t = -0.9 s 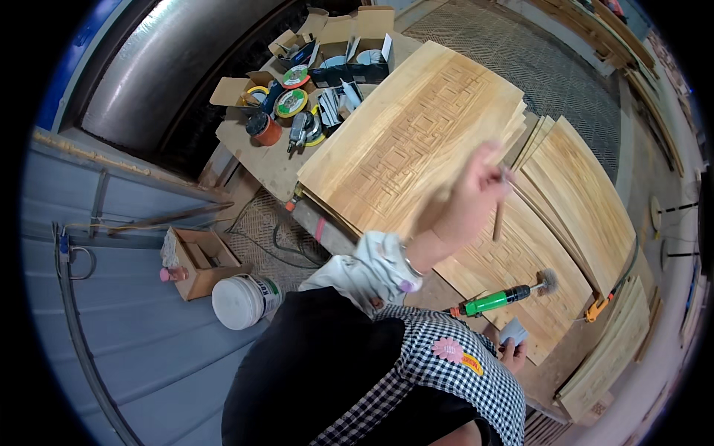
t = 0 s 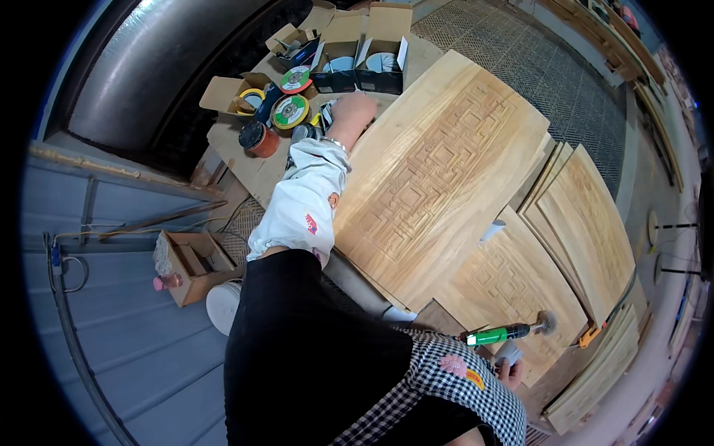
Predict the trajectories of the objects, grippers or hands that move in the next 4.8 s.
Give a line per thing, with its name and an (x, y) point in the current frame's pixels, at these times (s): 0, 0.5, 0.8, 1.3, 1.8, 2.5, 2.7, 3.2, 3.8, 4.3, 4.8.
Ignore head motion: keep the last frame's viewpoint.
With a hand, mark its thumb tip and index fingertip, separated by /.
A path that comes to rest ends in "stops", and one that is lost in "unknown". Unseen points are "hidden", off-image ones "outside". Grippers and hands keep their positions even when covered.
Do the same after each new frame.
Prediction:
folded light-blue sandpaper square: (509, 353) (504, 351) (503, 352) (503, 347) (502, 351) (500, 349) (500, 347) (498, 347) (502, 347) (500, 341) (498, 341)
long pale sandpaper strip: hidden hidden (361, 106) (322, 79) (294, 112) (305, 112) (314, 87) (334, 92) stops
small pale sandpaper scrap: hidden hidden hidden (352, 114) (352, 114) (352, 114) (352, 114) (337, 100) (320, 84) (266, 96) (252, 96)
left hand: (364, 102)/(357, 105) (365, 98)/(358, 91) (362, 111)/(346, 101) (310, 76)/(311, 75) (357, 99)/(359, 95) (294, 110)/(299, 101) (304, 92)/(309, 79) (369, 123)/(363, 118) (328, 89)/(325, 85) (267, 101)/(262, 98) (266, 104)/(262, 105)

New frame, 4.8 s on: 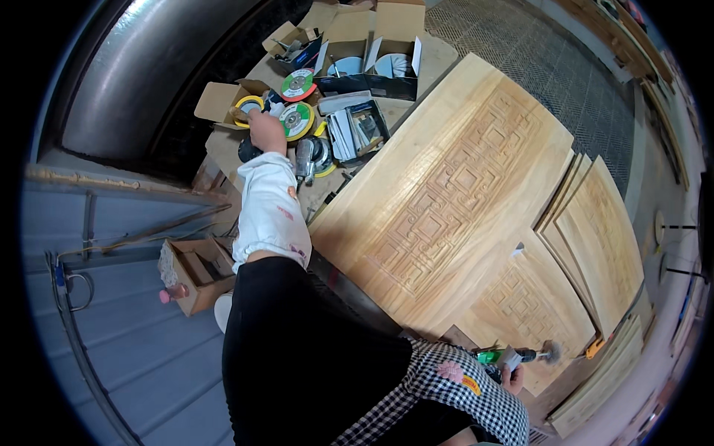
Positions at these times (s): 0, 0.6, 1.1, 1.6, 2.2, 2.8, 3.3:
folded light-blue sandpaper square: (509, 359) (542, 357) (513, 360) (492, 262) stops
green rotary tool with brush head: (505, 355) (505, 355) (505, 355) (500, 331) (492, 326) (479, 339) (448, 351)
carved wooden panel: (527, 308) (527, 308) (527, 308) (520, 302) (513, 292) (503, 310) (489, 342)
left hand: (269, 110)/(265, 111) (397, 172)/(403, 165) (507, 353)/(505, 350) (486, 341)/(497, 321) (473, 343)/(489, 323) (468, 364)/(469, 351) (433, 372)/(436, 360)
right hand: (506, 367)/(509, 361) (532, 357)/(533, 351) (512, 364)/(512, 355) (538, 359)/(548, 355) (566, 347)/(576, 353) (562, 334)/(569, 335) (519, 399)/(524, 399)

